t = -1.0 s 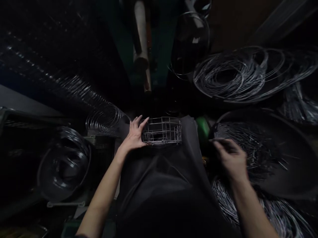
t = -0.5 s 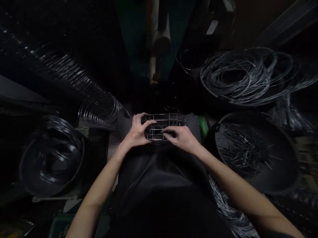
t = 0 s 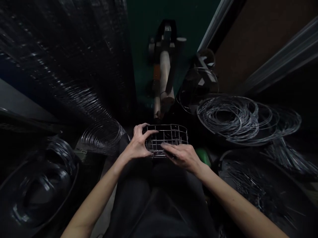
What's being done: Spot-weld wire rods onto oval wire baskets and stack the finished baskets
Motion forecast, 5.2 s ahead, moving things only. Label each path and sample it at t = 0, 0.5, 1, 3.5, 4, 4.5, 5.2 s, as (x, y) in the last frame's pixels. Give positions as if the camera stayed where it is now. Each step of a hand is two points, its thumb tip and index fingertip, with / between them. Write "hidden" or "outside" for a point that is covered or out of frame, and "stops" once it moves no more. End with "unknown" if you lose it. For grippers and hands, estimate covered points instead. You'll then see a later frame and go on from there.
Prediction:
oval wire basket: (165, 139) (164, 129) (163, 128) (154, 120) (155, 120) (151, 135) (162, 132)
short wire rod: (163, 139) (161, 127) hidden hidden hidden hidden hidden
left hand: (155, 152)/(157, 132) (156, 141)/(156, 121) (155, 139)/(155, 119) (147, 129)/(132, 110) (144, 135)/(126, 113) (143, 148)/(138, 125) (152, 142)/(153, 122)
right hand: (166, 152)/(159, 146) (165, 139)/(160, 136) (164, 137)/(158, 132) (187, 162)/(185, 162) (191, 167)/(187, 165) (157, 146)/(157, 146) (165, 140)/(158, 136)

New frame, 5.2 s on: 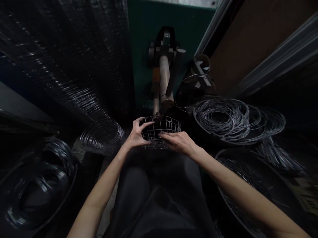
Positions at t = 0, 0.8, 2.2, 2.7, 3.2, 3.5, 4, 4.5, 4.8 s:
oval wire basket: (161, 132) (160, 130) hidden hidden (163, 142) (165, 141) (160, 138) (159, 131) (158, 132)
short wire rod: hidden hidden hidden hidden (220, 159) (170, 146) (159, 136) (158, 128) hidden
left hand: (152, 142)/(153, 123) (153, 135)/(153, 116) unknown
right hand: (165, 140)/(158, 136) (166, 130)/(159, 126) (231, 167)/(231, 165) (231, 168)/(232, 166) (214, 157)/(209, 154) (172, 150)/(168, 150) (163, 146)/(159, 140) (162, 138)/(158, 133) (161, 136)/(157, 131)

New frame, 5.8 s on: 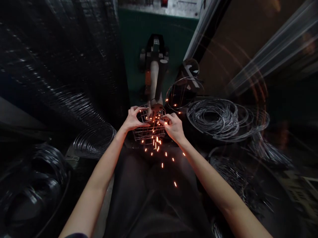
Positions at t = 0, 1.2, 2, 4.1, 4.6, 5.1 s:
oval wire basket: (150, 125) (147, 139) (149, 134) hidden hidden (158, 142)
left hand: (149, 127)/(145, 108) (149, 151)/(150, 132) (149, 145)/(150, 124) unknown
right hand: (162, 120)/(162, 121) (154, 147)/(154, 144) unknown

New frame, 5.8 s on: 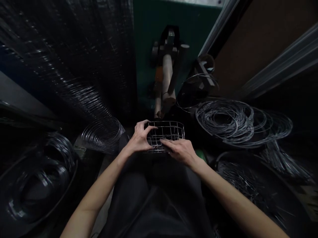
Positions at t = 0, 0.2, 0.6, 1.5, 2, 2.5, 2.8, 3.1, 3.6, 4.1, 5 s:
oval wire basket: (163, 136) (164, 132) (162, 130) (158, 125) (159, 121) (157, 130) (157, 135) (161, 134) (161, 130) (160, 130) (161, 117)
short wire rod: (162, 135) (163, 130) (161, 127) hidden hidden hidden hidden hidden hidden hidden hidden
short wire rod: hidden hidden hidden hidden hidden (180, 152) (156, 137) (158, 134) (159, 127) hidden hidden
left hand: (156, 147)/(156, 128) (156, 142)/(157, 123) (154, 139)/(156, 120) (154, 129)/(155, 112) (147, 132)/(141, 105) (144, 142)/(136, 114) (150, 147)/(151, 126) (154, 145)/(155, 124) (155, 141)/(156, 119) (156, 137)/(156, 115) (157, 125)/(150, 101)
right hand: (165, 146)/(159, 141) (167, 140)/(160, 136) (164, 136)/(159, 132) (169, 124)/(167, 124) (194, 132)/(184, 135) (183, 159)/(180, 150) (158, 142)/(156, 141) (163, 143)/(157, 140) (164, 137)/(158, 133) (165, 131)/(159, 126) (197, 129)/(194, 127)

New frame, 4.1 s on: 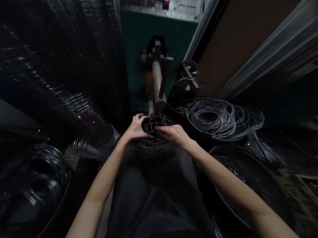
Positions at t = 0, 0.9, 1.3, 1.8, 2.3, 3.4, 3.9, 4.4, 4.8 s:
oval wire basket: (155, 132) (155, 120) (150, 119) (153, 130) (156, 145) (155, 137) (155, 131) (154, 132) (153, 128)
left hand: (152, 139)/(150, 119) (151, 128)/(144, 106) (144, 134)/(135, 110) unknown
right hand: (159, 132)/(154, 129) (188, 128)/(186, 127) (214, 161)/(215, 162) (220, 167)/(219, 165) (224, 164)/(228, 157) (160, 145)/(154, 140) (159, 138)/(154, 133) (158, 132)/(153, 127) (160, 125)/(160, 125)

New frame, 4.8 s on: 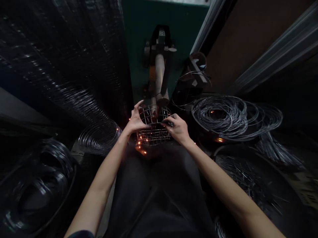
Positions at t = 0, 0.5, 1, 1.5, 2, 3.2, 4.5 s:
oval wire basket: (155, 126) (154, 122) (150, 124) (149, 140) (153, 134) (150, 128) (152, 120)
left hand: (152, 128)/(142, 101) (148, 129)/(137, 102) (143, 132)/(130, 111) (151, 152)/(154, 131) (152, 144)/(154, 124) (151, 131)/(151, 113) (148, 121)/(147, 121)
right hand: (162, 122)/(162, 122) (180, 120)/(174, 123) (183, 161)/(182, 159) (155, 146)/(155, 144) (162, 142)/(156, 138) (161, 125)/(159, 123) unknown

